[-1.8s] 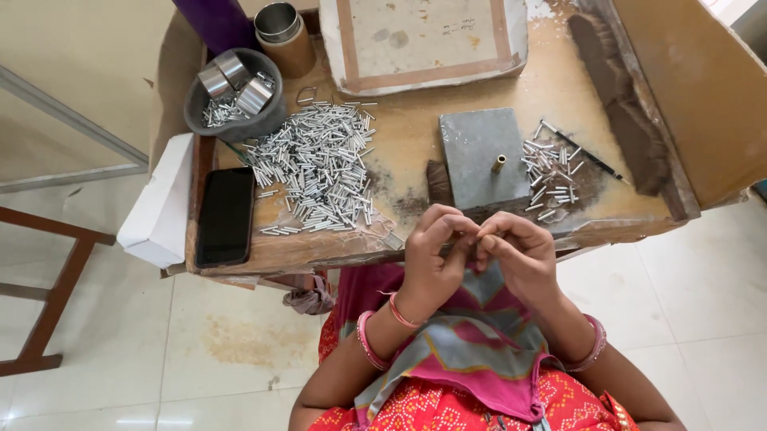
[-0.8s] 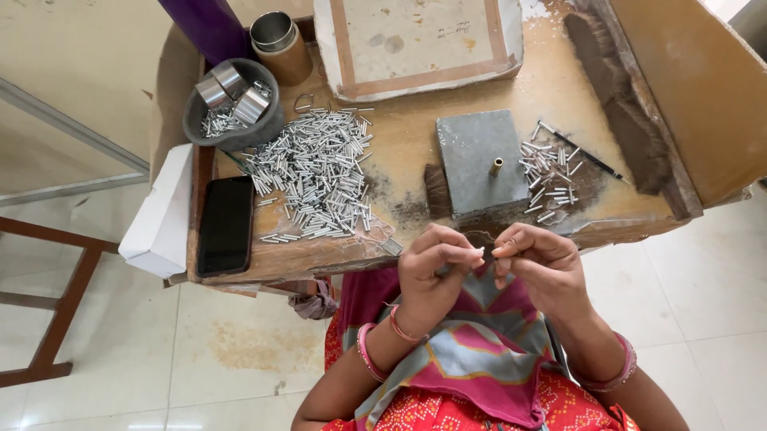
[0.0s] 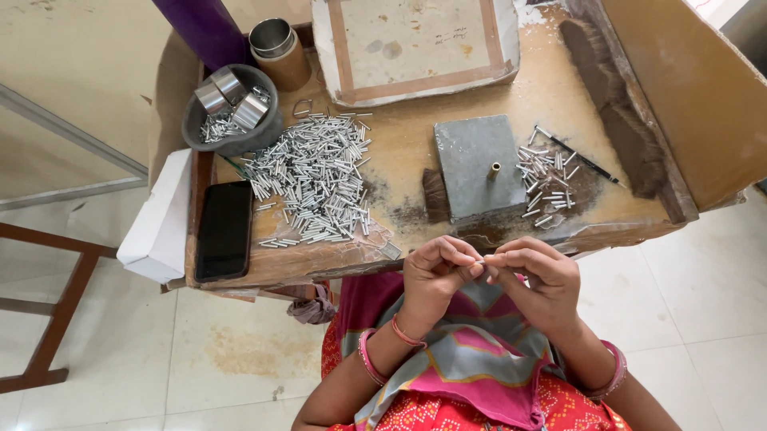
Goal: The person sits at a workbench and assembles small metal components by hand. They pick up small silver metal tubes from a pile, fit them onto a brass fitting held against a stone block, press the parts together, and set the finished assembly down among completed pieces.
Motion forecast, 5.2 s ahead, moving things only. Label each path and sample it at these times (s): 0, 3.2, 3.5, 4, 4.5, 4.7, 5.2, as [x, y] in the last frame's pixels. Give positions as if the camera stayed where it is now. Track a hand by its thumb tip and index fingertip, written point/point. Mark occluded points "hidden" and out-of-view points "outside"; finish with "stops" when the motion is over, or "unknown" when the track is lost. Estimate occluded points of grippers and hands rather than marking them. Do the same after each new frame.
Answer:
left hand: [478, 267]/[467, 266] [393, 372]/[412, 362] [412, 207]/[413, 198] [429, 174]/[441, 176] [423, 202]/[421, 198] [422, 218]/[425, 200] [431, 212]/[423, 192]
right hand: [497, 269]/[491, 258] [587, 310]/[566, 299] [496, 268]/[488, 258] [454, 215]/[450, 208] [441, 211]/[440, 203] [440, 213]/[442, 204] [455, 244]/[453, 234]

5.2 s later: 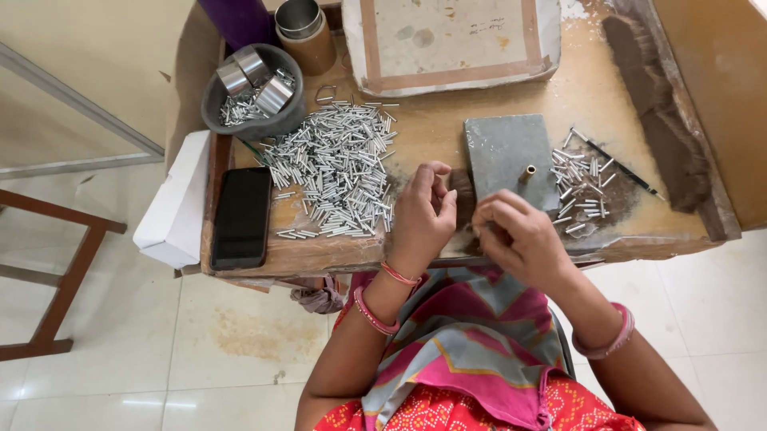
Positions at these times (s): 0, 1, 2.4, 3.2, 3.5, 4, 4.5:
small silver metal tube: hidden hidden hidden hidden hidden [471, 224] [510, 248]
small tuft of brown bristles: hidden [472, 252] hidden [502, 240] [502, 243] [501, 236] hidden
left hand: [455, 196]/[449, 173] [452, 240]/[468, 225] [423, 234]/[416, 239] [407, 206]/[401, 191] [401, 202]/[393, 195] [460, 229]/[463, 222] [500, 256]/[509, 249]
right hand: [480, 230]/[480, 220] [482, 258]/[485, 251] [471, 228]/[471, 212] [521, 245]/[515, 239] [515, 248]/[512, 242] [514, 236]/[517, 232] [519, 244]/[508, 246]

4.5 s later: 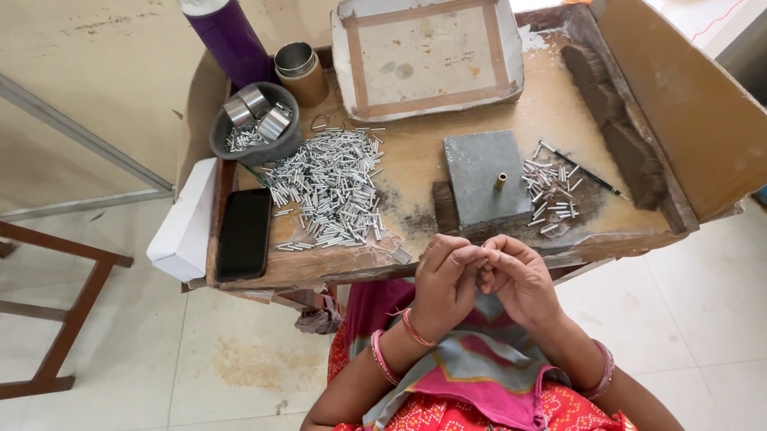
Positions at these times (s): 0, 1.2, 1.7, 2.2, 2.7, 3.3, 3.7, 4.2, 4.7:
small silver metal tube: [484, 249] [487, 268] [486, 269] [492, 273] [492, 273] [494, 277] [498, 287] [499, 279] [503, 277]
left hand: [477, 258]/[483, 250] [482, 273]/[472, 270] [479, 274]/[472, 269] [484, 273]/[479, 275] [487, 277]/[478, 273] [492, 280]/[479, 279] [496, 286]/[484, 287] [500, 280]/[488, 287] [501, 279]/[484, 282]
right hand: [498, 251]/[488, 254] [501, 272]/[499, 267] [491, 279]/[493, 239] [502, 275]/[501, 261] [502, 274]/[507, 268] [502, 281]/[504, 272] [503, 291]/[508, 285] [508, 283]/[508, 277] [509, 285]/[506, 277]

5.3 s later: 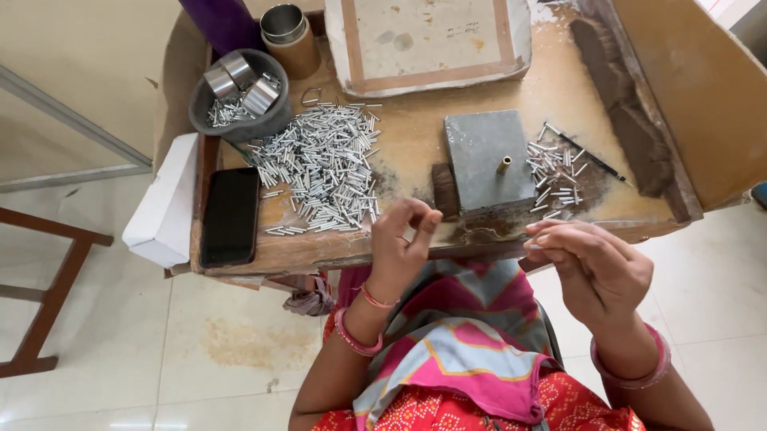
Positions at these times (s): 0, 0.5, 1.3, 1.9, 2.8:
left hand: [439, 211]/[427, 217] [446, 224]/[437, 203] [438, 214]/[441, 160] [418, 135]/[437, 138] [428, 181]/[429, 173]
right hand: [545, 243]/[546, 235] [496, 241]/[483, 229] [553, 178]/[558, 164] [462, 189]/[453, 182] [439, 181]/[438, 174]

